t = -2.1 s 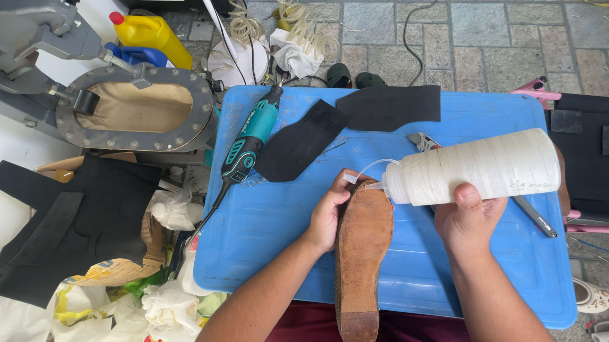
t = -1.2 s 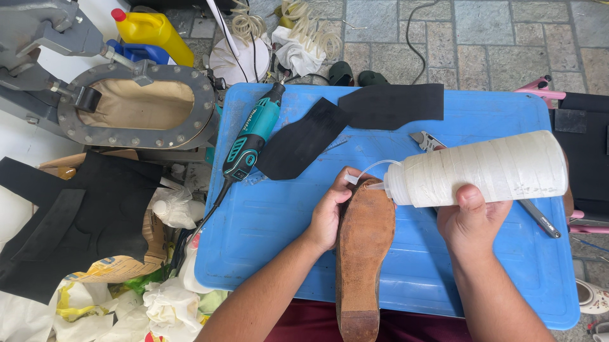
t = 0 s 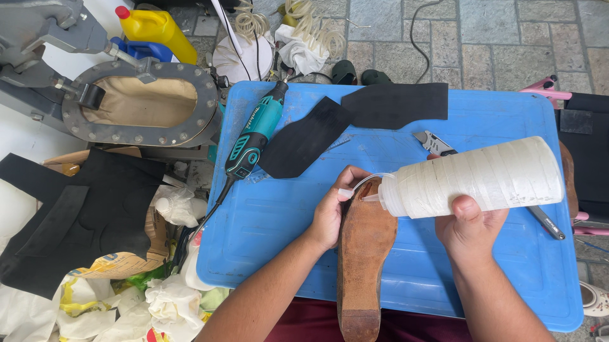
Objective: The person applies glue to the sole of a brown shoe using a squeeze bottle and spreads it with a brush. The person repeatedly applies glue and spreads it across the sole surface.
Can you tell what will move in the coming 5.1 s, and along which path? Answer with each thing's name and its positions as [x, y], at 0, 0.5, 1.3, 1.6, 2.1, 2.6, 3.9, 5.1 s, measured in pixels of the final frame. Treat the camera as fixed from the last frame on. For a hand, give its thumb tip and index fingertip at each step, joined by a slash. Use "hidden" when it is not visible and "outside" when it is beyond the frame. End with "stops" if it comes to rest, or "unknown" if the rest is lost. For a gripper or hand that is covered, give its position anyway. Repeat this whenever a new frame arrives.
white squeeze bottle of glue: [473, 179] [469, 184] [463, 190] [457, 193] [452, 200] [452, 229] [556, 106] [550, 105]
black glue brush: hidden hidden hidden hidden hidden [463, 204] [463, 204] [486, 176]
right hand: [464, 202]/[467, 165] [461, 209]/[462, 170] [453, 219]/[455, 170] [447, 224]/[448, 172] [444, 230]/[444, 174] [438, 264]/[435, 197] [572, 130]/[486, 120] [453, 192]/[466, 185]

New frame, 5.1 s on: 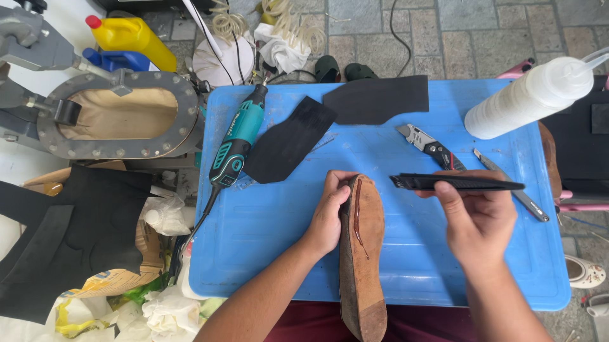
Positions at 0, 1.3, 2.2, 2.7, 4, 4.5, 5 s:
black glue brush: [455, 182] [407, 191] [410, 181] [404, 189] [406, 197] [411, 198] [408, 208]
right hand: [437, 189]/[449, 182] [397, 198]/[413, 190] [400, 188]/[415, 182] [394, 197]/[411, 188] [400, 207]/[415, 198] [404, 210]/[420, 200] [399, 220]/[415, 209]

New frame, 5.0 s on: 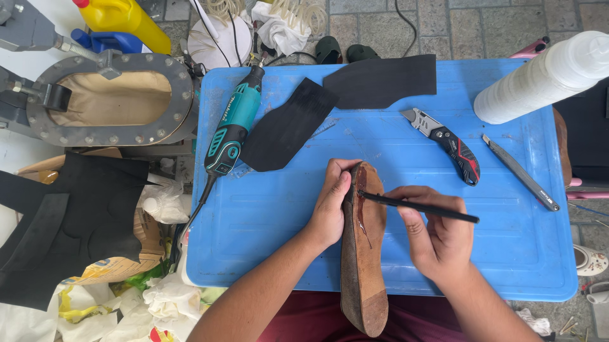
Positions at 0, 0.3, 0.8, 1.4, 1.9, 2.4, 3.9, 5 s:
black glue brush: [419, 206] [426, 208] [421, 202] [424, 205] [423, 212] [422, 196] [422, 230] [425, 219]
right hand: [403, 212]/[421, 200] [415, 214]/[428, 204] [405, 207]/[424, 197] [408, 211]/[423, 200] [412, 218]/[423, 207] [408, 202]/[422, 189] [405, 232]/[420, 220] [410, 222]/[428, 213]

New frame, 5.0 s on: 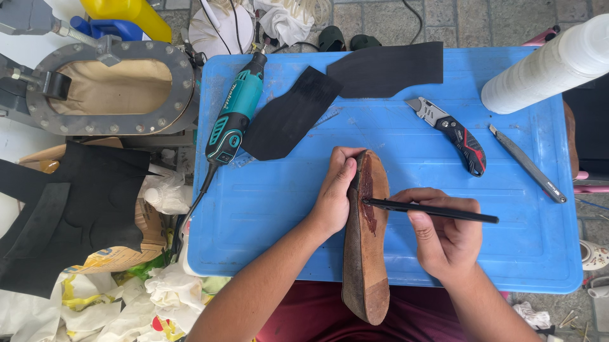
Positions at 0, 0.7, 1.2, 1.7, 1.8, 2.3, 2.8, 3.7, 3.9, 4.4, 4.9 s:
black glue brush: [430, 210] [425, 227] [426, 224] [436, 224] [428, 232] [434, 235] [428, 230] [421, 257] [428, 245] [427, 246] [439, 240]
right hand: [414, 213]/[434, 203] [411, 229]/[426, 218] [411, 228]/[426, 216] [419, 230]/[436, 219] [414, 234]/[431, 222] [422, 235]/[438, 229] [414, 234]/[434, 229] [406, 256]/[425, 246] [411, 246]/[430, 237] [411, 246]/[430, 236] [419, 245]/[438, 235]

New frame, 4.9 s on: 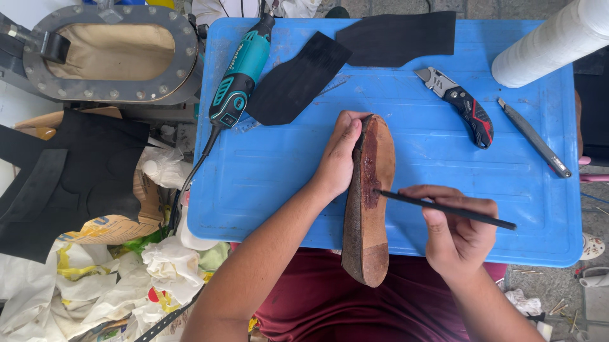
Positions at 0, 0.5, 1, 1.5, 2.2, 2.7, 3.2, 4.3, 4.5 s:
black glue brush: [445, 209] [441, 211] [424, 256] [446, 229] [430, 145] [429, 217] [422, 215] [421, 200] [428, 226]
right hand: [424, 214]/[444, 203] [430, 213]/[444, 216] [408, 250]/[430, 241] [431, 228]/[447, 218] [413, 147]/[431, 141] [414, 217]/[423, 205] [404, 214]/[420, 204] [405, 203]/[419, 190] [413, 227]/[418, 216]

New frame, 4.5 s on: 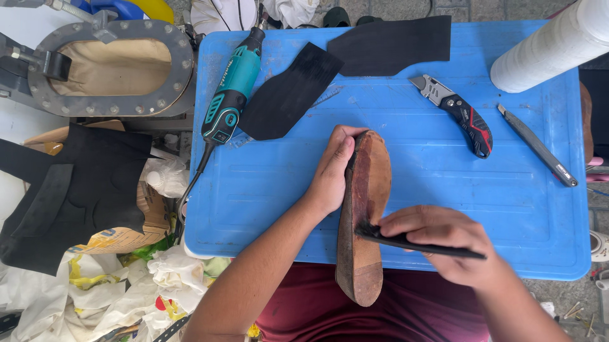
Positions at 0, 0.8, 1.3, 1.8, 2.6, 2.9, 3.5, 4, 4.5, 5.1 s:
brown shoe: [363, 217] [359, 216] [361, 221] [323, 199] [338, 176] [338, 176] [337, 171] stops
white squeeze bottle of glue: [554, 46] [554, 46] [554, 46] [554, 46] [566, 40] [457, 134] [426, 149] [429, 151] [424, 154] [418, 161]
black glue brush: [421, 244] [496, 210] [432, 242] [518, 154] [514, 106] [472, 173] [448, 188] [449, 189] [447, 193] [445, 199]
left hand: [346, 134]/[368, 136] [340, 133]/[365, 133] [326, 208]/[326, 179] [348, 262]/[271, 220] [329, 230]/[288, 174] [336, 226]/[290, 171] [338, 226]/[304, 174] stops
right hand: [405, 245]/[410, 234] [505, 202]/[494, 187] [433, 230]/[422, 217] [577, 128]/[549, 132] outside/[559, 29] [452, 155]/[451, 128] [409, 169]/[427, 139] [410, 168]/[425, 145] [407, 172]/[425, 143] [402, 180]/[421, 150]

